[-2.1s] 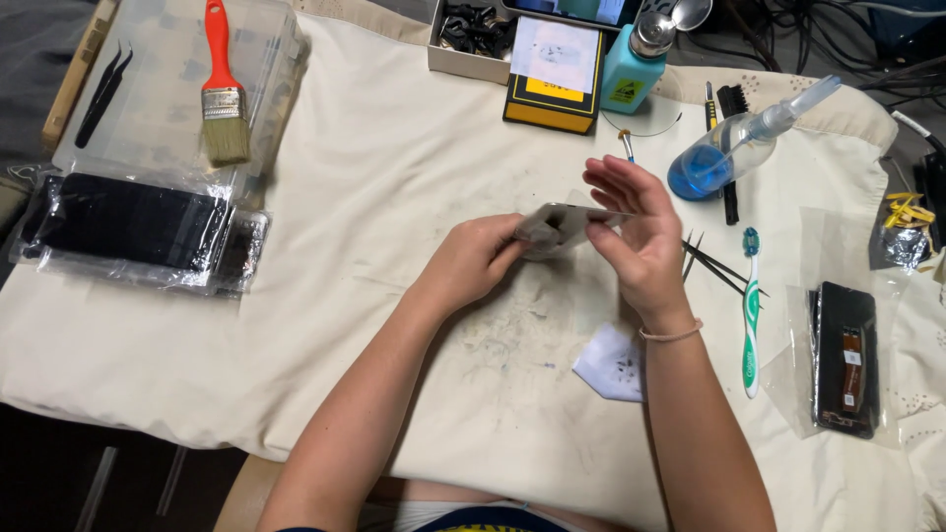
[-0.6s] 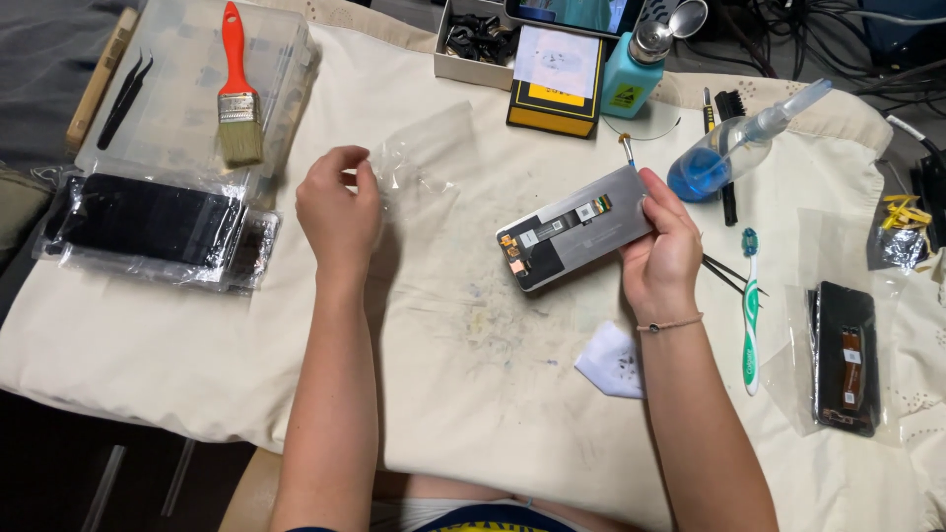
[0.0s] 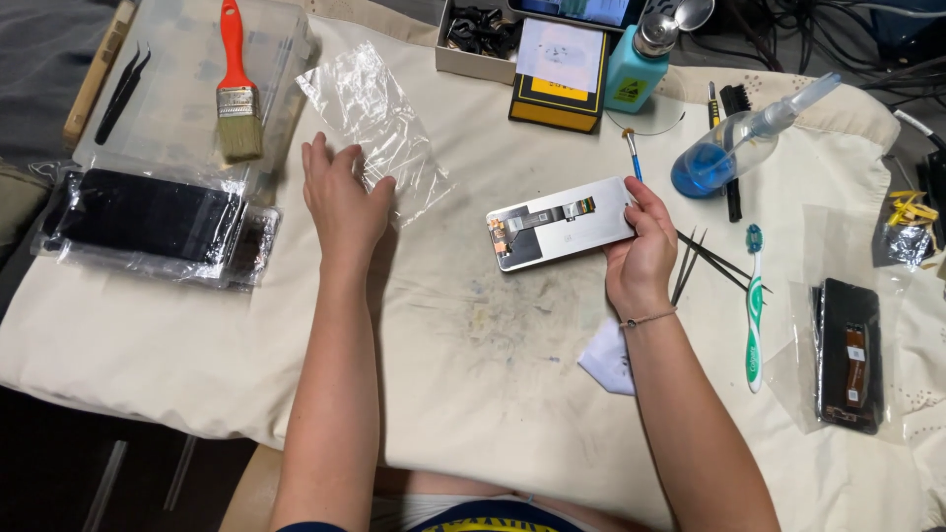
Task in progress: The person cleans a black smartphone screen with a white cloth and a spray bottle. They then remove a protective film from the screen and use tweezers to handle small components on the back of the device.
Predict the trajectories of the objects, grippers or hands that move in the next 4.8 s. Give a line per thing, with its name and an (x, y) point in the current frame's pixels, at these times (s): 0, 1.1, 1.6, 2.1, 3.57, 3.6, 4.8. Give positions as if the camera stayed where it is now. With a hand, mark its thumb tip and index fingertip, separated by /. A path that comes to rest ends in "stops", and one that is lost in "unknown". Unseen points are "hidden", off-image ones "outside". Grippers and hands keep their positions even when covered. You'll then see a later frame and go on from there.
smartphone screen with flex cable: (563, 223) (560, 235) (561, 234) (560, 235) (566, 231) (565, 231) (536, 202)
clear plastic sleeve: (375, 133) (381, 128) (371, 117) (361, 102) (367, 111) stops
left hand: (391, 184)/(356, 151) (453, 180)/(418, 139) (450, 173)/(414, 133) (427, 159)/(356, 111) (562, 282)/(549, 216) (559, 279)/(547, 215) (501, 229)/(526, 168)
right hand: (631, 213)/(631, 182) (629, 216)/(627, 186) (628, 217)/(630, 185) (626, 213)/(624, 189) (625, 211)/(624, 187) (625, 210)/(624, 187) (621, 212)/(617, 205)

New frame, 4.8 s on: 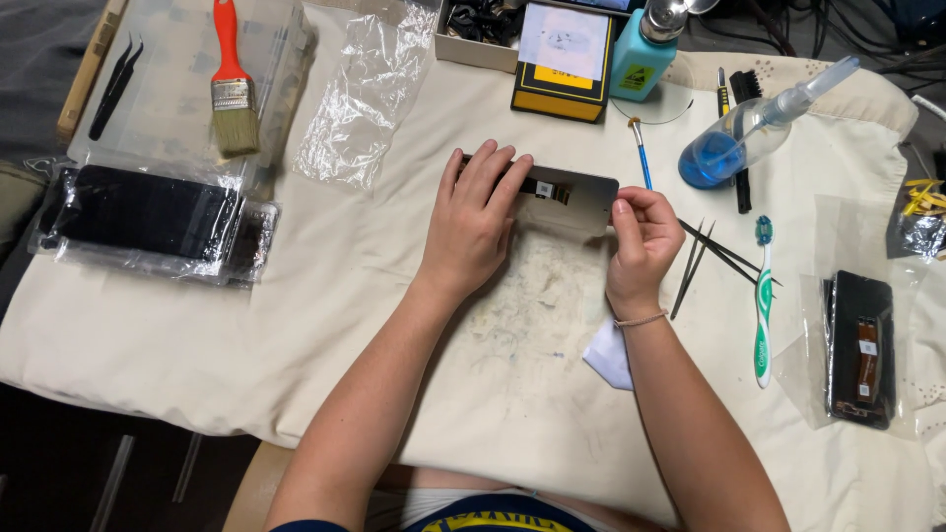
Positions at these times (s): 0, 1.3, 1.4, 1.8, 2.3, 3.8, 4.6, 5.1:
smartphone screen with flex cable: (538, 192) (534, 194) (537, 194) (542, 199) (546, 202) (560, 192) (574, 182) (502, 199)
left hand: (502, 220)/(527, 157) (500, 194)/(532, 159) (502, 194)/(535, 161) (507, 202)/(538, 167) (509, 221)/(539, 169) (532, 216)/(554, 199) (527, 243)/(535, 156) (456, 172)/(534, 168)
right hand: (626, 202)/(621, 194) (617, 199)/(615, 196) (623, 197)/(620, 191) (627, 195)/(627, 190) (642, 193)/(638, 190) (597, 205)/(600, 189) (601, 216)/(611, 201) (588, 212)/(569, 201)

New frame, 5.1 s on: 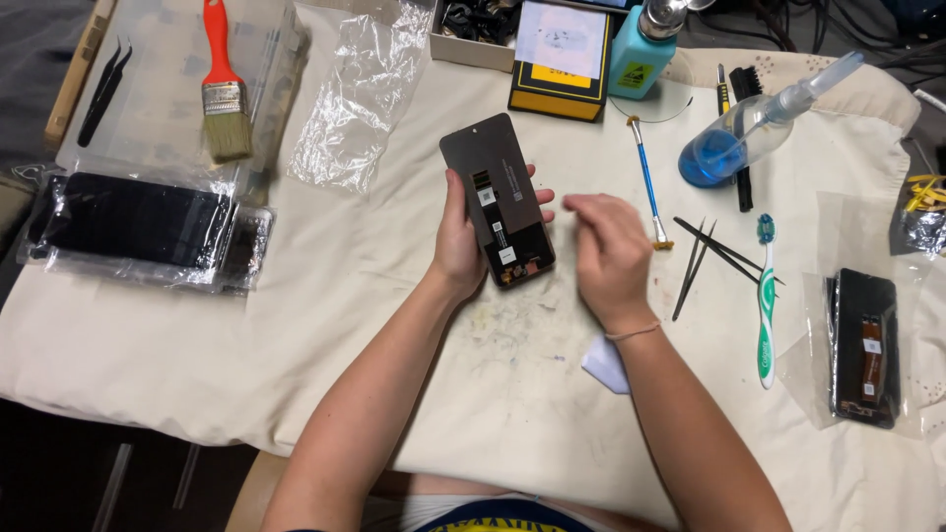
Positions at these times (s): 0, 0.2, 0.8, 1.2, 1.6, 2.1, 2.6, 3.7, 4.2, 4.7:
smartphone screen with flex cable: (498, 199) (504, 206) (525, 260) (524, 252) (548, 240) stops
black straight tweezers: (726, 251) (726, 251) (730, 255) (720, 245) (723, 247) (741, 230) (757, 199) (578, 223) (571, 225) (555, 234)
black straight tweezers: (692, 270) (692, 270) (692, 270) (691, 280) (739, 234) (762, 213) (691, 183) (495, 195) (533, 217) (537, 250)
left hand: (451, 173)/(530, 167) (460, 169)/(537, 183) (540, 325)/(521, 224) (517, 287)/(546, 214) (495, 227)/(543, 186) (542, 275)/(534, 172) (531, 253)/(542, 188) (495, 183)/(515, 177) (534, 212)/(535, 195) (542, 229)/(542, 211)
right hand: (585, 211)/(565, 201) (665, 187)/(655, 172) (714, 242)/(737, 252) (691, 260)/(706, 275) (695, 249)/(703, 236) (733, 227)/(738, 228) (699, 188)/(711, 182) (583, 219)/(552, 194) (572, 215)/(573, 201) (550, 231)/(550, 215)

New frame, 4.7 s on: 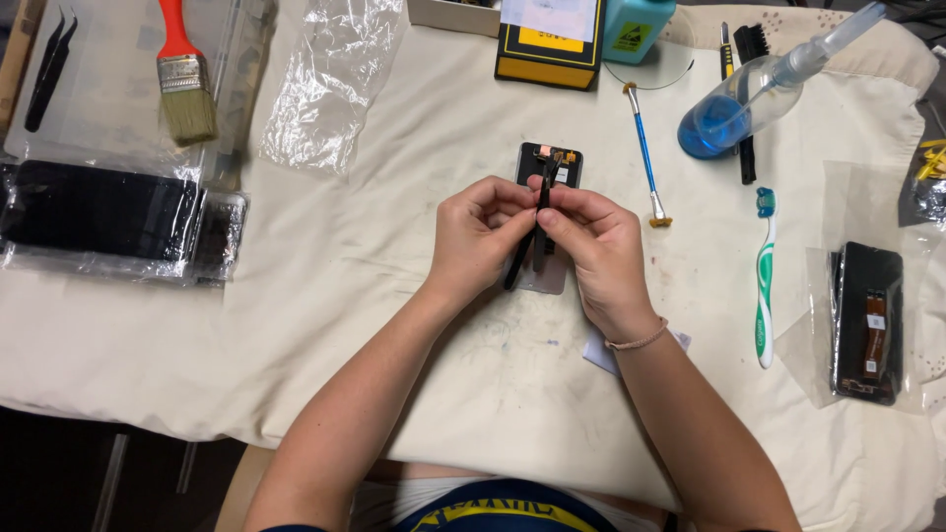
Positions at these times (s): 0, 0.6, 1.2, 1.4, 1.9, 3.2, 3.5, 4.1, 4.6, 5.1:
black straight tweezers: (544, 219) (610, 183) (605, 255) (615, 257) (616, 242) (616, 252) (617, 251) (632, 258) (638, 234) (633, 252)
black straight tweezers: (528, 233) (505, 181) (506, 219) (512, 214) (506, 210) (497, 223) (500, 221) stops
left hand: (533, 211)/(533, 192) (524, 193)/(519, 177) (489, 213)/(513, 212) (499, 215)/(521, 211) (497, 214)/(511, 201) (507, 233)/(514, 222) (506, 232)/(513, 218) (511, 229)/(514, 226) (504, 234)/(510, 235) (510, 230)/(520, 219)
right hand: (541, 213)/(541, 196) (612, 182)/(621, 160) (593, 256)/(579, 237) (588, 252)/(571, 240) (585, 235)/(567, 231) (583, 248)/(568, 240) (585, 245)/(571, 236) (598, 248)/(587, 239) (637, 223)/(652, 179) (645, 246)/(618, 194)

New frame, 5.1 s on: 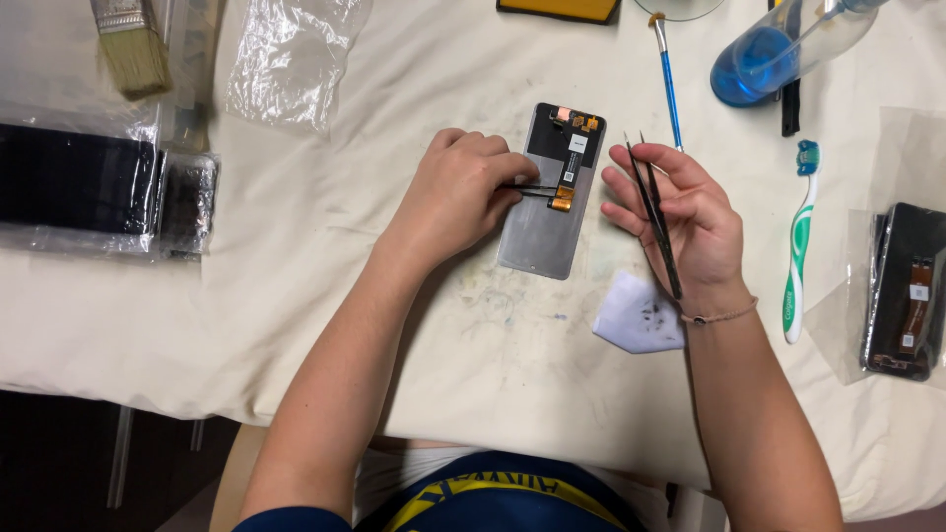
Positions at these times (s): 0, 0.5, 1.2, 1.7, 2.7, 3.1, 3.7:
black straight tweezers: (655, 217) (715, 197) (684, 206) (669, 201) (654, 203) (656, 200) (660, 198)
black straight tweezers: (511, 186) (513, 188) (509, 190) (501, 192) (499, 206) stops
left hand: (516, 193)/(527, 181) (517, 183)/(528, 186) (504, 196)/(515, 188) (527, 243)/(535, 197) (527, 274)/(543, 201) (526, 273)/(545, 202) (534, 269)/(545, 196)
right hand: (670, 211)/(640, 149) (662, 180)/(664, 135) (624, 178)/(623, 194) (610, 186)/(620, 169) (589, 189)/(600, 183) (588, 191)/(597, 187) (596, 187)/(602, 187)

